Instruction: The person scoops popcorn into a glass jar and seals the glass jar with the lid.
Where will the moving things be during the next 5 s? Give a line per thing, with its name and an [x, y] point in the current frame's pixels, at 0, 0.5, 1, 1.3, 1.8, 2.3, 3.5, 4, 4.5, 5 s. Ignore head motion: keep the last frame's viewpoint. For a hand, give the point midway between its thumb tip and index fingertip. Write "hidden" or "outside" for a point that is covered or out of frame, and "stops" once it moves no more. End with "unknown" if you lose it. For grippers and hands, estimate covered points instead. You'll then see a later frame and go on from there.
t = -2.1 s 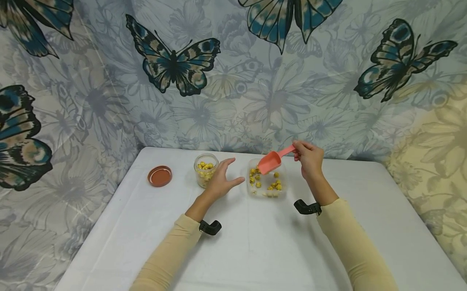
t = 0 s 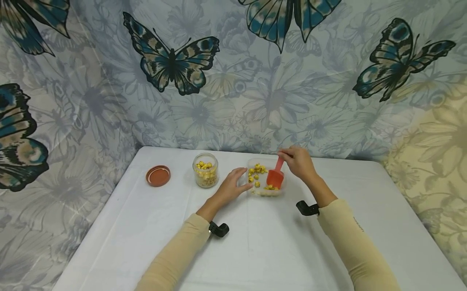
pink plastic scoop: [276, 175] [270, 179] [266, 178] [266, 177] [265, 178] [270, 176] [273, 175] [273, 175] stops
scoopful of yellow popcorn: hidden hidden [255, 184] [257, 182] [258, 183] [264, 179] [267, 179] [267, 179] [268, 178] [267, 175]
right hand: [286, 153] [294, 164] [293, 168] [295, 168] [293, 167] [300, 170] [303, 168] [304, 168] [304, 167] [304, 164]

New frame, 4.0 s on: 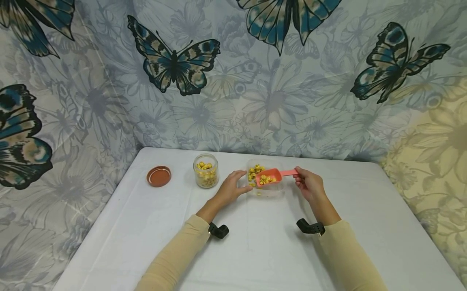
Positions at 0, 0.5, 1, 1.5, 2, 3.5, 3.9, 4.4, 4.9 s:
pink plastic scoop: [273, 175] [273, 175] [273, 172] [272, 169] [270, 164] [255, 156] [246, 153] [236, 152] [230, 154]
scoopful of yellow popcorn: [267, 179] [267, 178] [267, 175] [265, 172] [264, 166] [248, 159] [240, 156] [230, 155] [225, 157]
left hand: [256, 180] [256, 180] [254, 178] [251, 173] [249, 171] [234, 162] [225, 159] [215, 159] [211, 162]
right hand: [303, 169] [303, 167] [303, 165] [302, 161] [300, 155] [285, 147] [277, 144] [266, 142] [259, 144]

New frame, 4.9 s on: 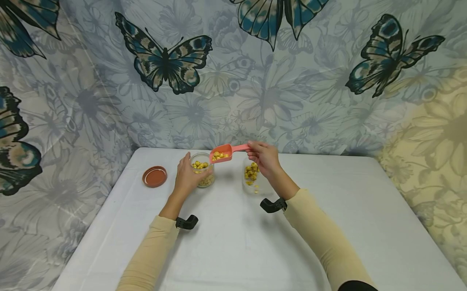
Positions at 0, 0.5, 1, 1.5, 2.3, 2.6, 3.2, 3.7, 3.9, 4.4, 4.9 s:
pink plastic scoop: [225, 153] [221, 152] [217, 151] [215, 152] [217, 151] [218, 152] [219, 153] [221, 150] [223, 150] [231, 152] [246, 153]
scoopful of yellow popcorn: [220, 156] [217, 155] [212, 155] [209, 155] hidden hidden hidden hidden hidden hidden hidden
right hand: [255, 142] [247, 140] [238, 136] [230, 137] [238, 135] [241, 136] [245, 138] [251, 138] [254, 138] [263, 141] [277, 145]

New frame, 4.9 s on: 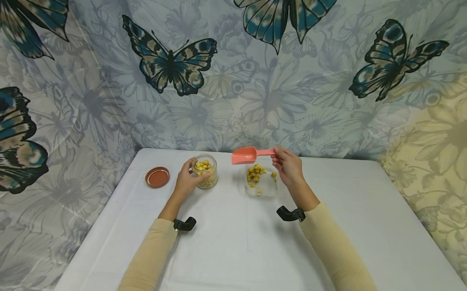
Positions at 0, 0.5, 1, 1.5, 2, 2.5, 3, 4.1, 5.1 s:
pink plastic scoop: [249, 155] [259, 160] [267, 168] [267, 173] stops
right hand: [280, 147] [291, 154] [299, 160] [298, 166] [296, 169] [295, 169] [300, 170] [305, 160] [280, 154]

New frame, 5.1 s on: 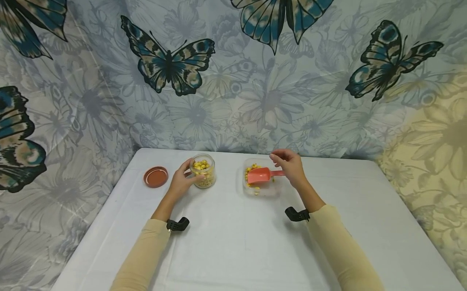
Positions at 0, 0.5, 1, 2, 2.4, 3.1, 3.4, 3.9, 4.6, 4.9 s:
right hand: [278, 154] [259, 155] [239, 159] [219, 170] [213, 168] [209, 166] stops

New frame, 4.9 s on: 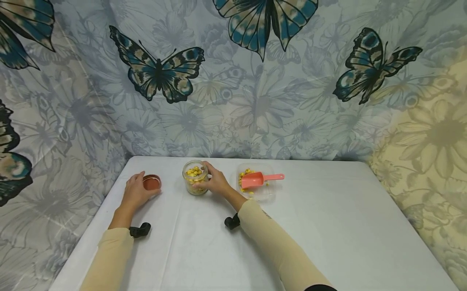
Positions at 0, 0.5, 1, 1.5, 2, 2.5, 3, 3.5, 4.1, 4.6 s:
round red-brown jar lid: [150, 184] [149, 185] [149, 184] [151, 180] [162, 174] [169, 175] [169, 171] [174, 164] [186, 163] [194, 164]
left hand: [156, 181] [151, 184] [152, 186] [156, 179] [167, 174] [174, 174] [174, 167] [181, 161] [195, 159] [203, 163]

